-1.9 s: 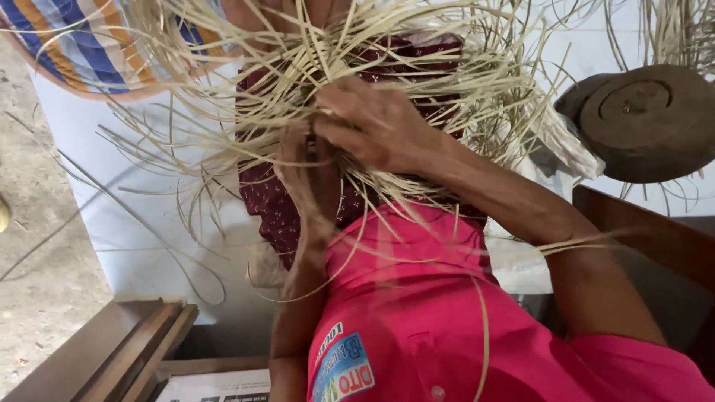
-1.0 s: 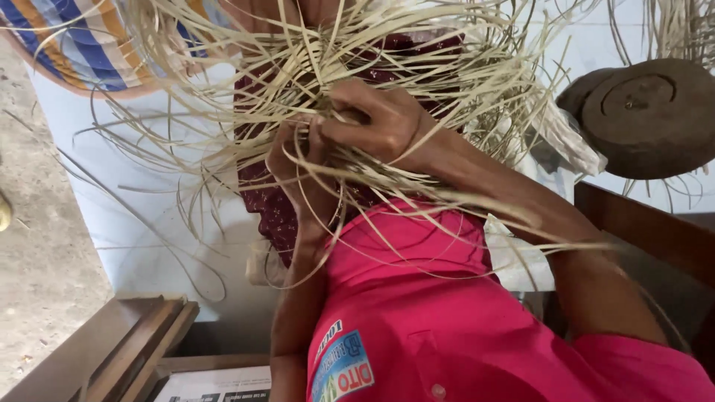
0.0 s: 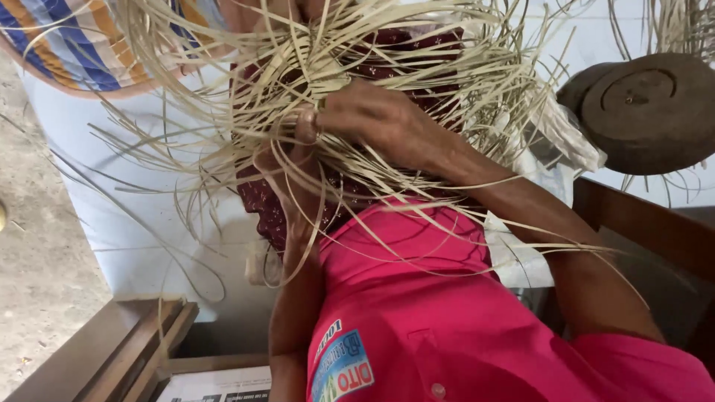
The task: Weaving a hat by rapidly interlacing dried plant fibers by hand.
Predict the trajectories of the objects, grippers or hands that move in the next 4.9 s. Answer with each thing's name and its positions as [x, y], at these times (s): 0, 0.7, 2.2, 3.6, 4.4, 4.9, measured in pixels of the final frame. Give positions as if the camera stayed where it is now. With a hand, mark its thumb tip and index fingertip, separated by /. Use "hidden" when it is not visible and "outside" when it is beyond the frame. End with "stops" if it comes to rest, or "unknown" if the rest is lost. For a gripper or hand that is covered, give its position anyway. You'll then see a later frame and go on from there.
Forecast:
left hand: [309, 114]/[309, 110] [312, 114]/[318, 115] [110, 111]/[143, 123] [323, 103]/[305, 91] [317, 108]/[329, 117] [313, 102]/[335, 110]
right hand: [334, 127]/[322, 121] [313, 107]/[319, 108] [530, 166]/[543, 174] [331, 93]/[311, 90] [309, 111]/[291, 90] [304, 116]/[321, 110]

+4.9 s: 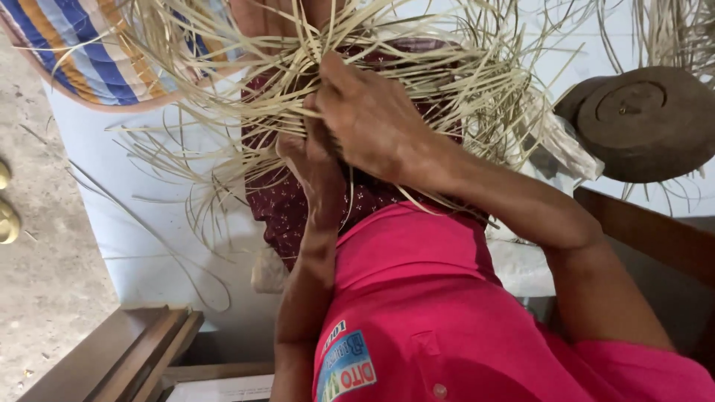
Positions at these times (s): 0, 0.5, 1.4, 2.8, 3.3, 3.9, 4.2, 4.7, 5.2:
partly woven straw hat with loose fibers: [333, 96] [337, 97] [344, 106] [327, 99] stops
left hand: [316, 105]/[337, 114] [308, 102]/[322, 109] [346, 129]/[340, 124] [320, 139]/[324, 154] [329, 141]/[331, 149] [330, 141]/[331, 147] [325, 140]/[331, 146] [317, 141]/[323, 138] [313, 146]/[305, 127]
right hand: [306, 118]/[323, 112] [306, 140]/[338, 118] [353, 159]/[375, 119] [375, 110]/[346, 114] [346, 127]/[335, 129] [338, 137]/[333, 141] [349, 145]/[337, 143] [352, 142]/[342, 140] [339, 132]/[322, 131]

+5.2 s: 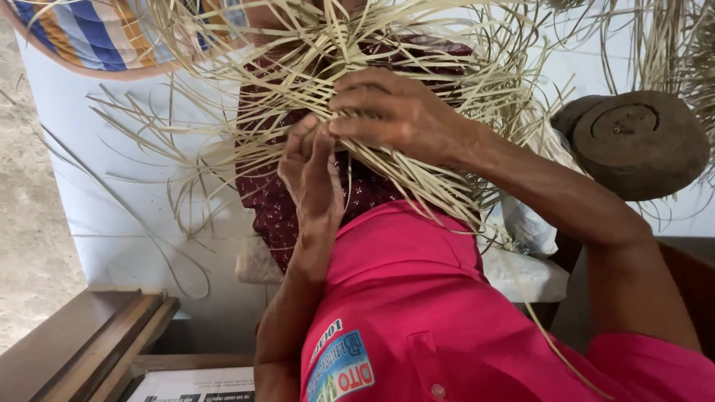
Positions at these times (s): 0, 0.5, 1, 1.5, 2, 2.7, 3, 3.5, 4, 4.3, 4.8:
left hand: [326, 137]/[317, 118] [332, 133]/[324, 124] [337, 137]/[332, 135] [334, 127]/[324, 121] [336, 126]/[333, 121] [344, 131]/[337, 119] [356, 134]/[348, 131] [340, 133]/[339, 129] [343, 128]/[341, 120] [345, 127]/[341, 124] [351, 140]/[341, 125]
right hand: [350, 125]/[335, 123] [346, 117]/[344, 123] [331, 114]/[336, 117] [337, 120]/[329, 103] [352, 137]/[341, 105] [356, 130]/[346, 109] [352, 110]/[341, 111] [341, 122]/[346, 111] [349, 119]/[341, 96] [346, 121]/[349, 115] [357, 112]/[344, 109]

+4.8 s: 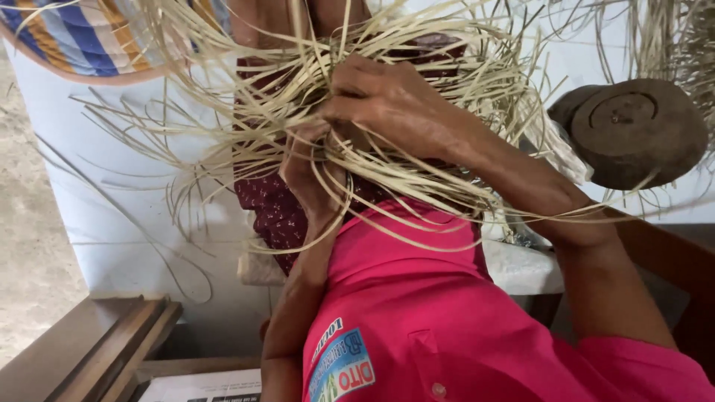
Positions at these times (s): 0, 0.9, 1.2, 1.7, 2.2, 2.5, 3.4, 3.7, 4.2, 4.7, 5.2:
left hand: [339, 144]/[329, 128] [323, 126]/[320, 123] [326, 122]/[325, 120] [325, 128]/[318, 109] [292, 100]/[289, 111] [102, 73]/[111, 84] [309, 114]/[319, 152] [325, 98]/[305, 117] [328, 103]/[308, 92] [301, 92]/[325, 86] [282, 110]/[294, 93]
right hand: [346, 114]/[332, 112] [366, 106]/[347, 105] [342, 113]/[338, 110] [344, 124]/[348, 123] [380, 178]/[340, 175] [411, 197]/[412, 201] [374, 118]/[341, 95] [355, 121]/[339, 123] [337, 99]/[326, 96] [208, 303]/[153, 314] [342, 142]/[358, 86]

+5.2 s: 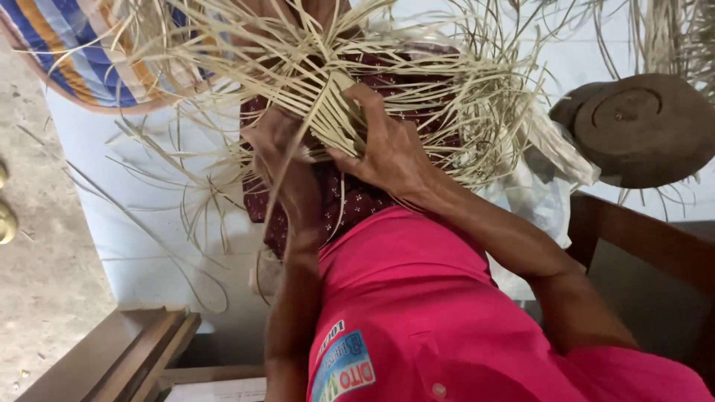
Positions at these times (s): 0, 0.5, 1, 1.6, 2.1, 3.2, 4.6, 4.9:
partly woven straw hat with loose fibers: [337, 100] [332, 104] [329, 107] [322, 99] [321, 100] [323, 99] [327, 98] [331, 97]
left hand: [276, 121]/[288, 104] [312, 123]/[308, 115] [302, 133]/[305, 142] [308, 136]/[311, 147] [299, 143]/[304, 162] [314, 140]/[316, 143] [322, 142]/[315, 130] [320, 137]/[312, 132]
right hand: [337, 149]/[349, 94] [330, 161]/[342, 113] [337, 154]/[357, 105] [352, 103]/[324, 101] [359, 99]/[330, 93] [317, 133]/[315, 143] [337, 118]/[335, 128] [331, 126]/[326, 129]

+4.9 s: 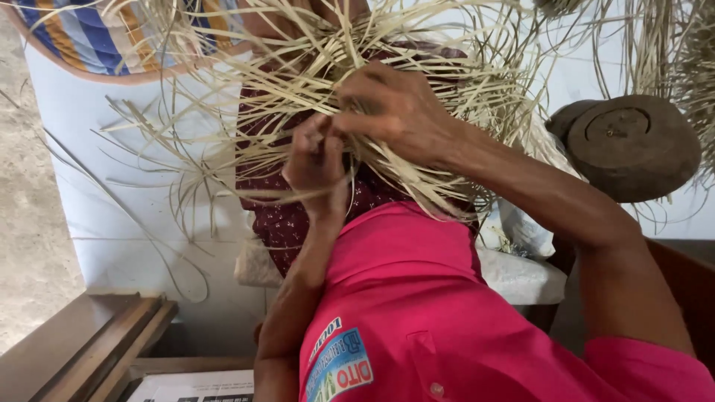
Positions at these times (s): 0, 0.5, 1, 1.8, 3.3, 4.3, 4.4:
left hand: [334, 127]/[325, 121] [334, 130]/[333, 124] [338, 131]/[342, 127] [345, 127]/[341, 126] [346, 128]/[347, 128] [341, 116]/[345, 109] [342, 118]/[348, 113]
right hand: [346, 116]/[341, 119] [363, 126]/[356, 130] [352, 123]/[343, 112] [354, 129]/[348, 113] [363, 121]/[359, 127] [353, 111]/[352, 120] [338, 90]/[338, 103]

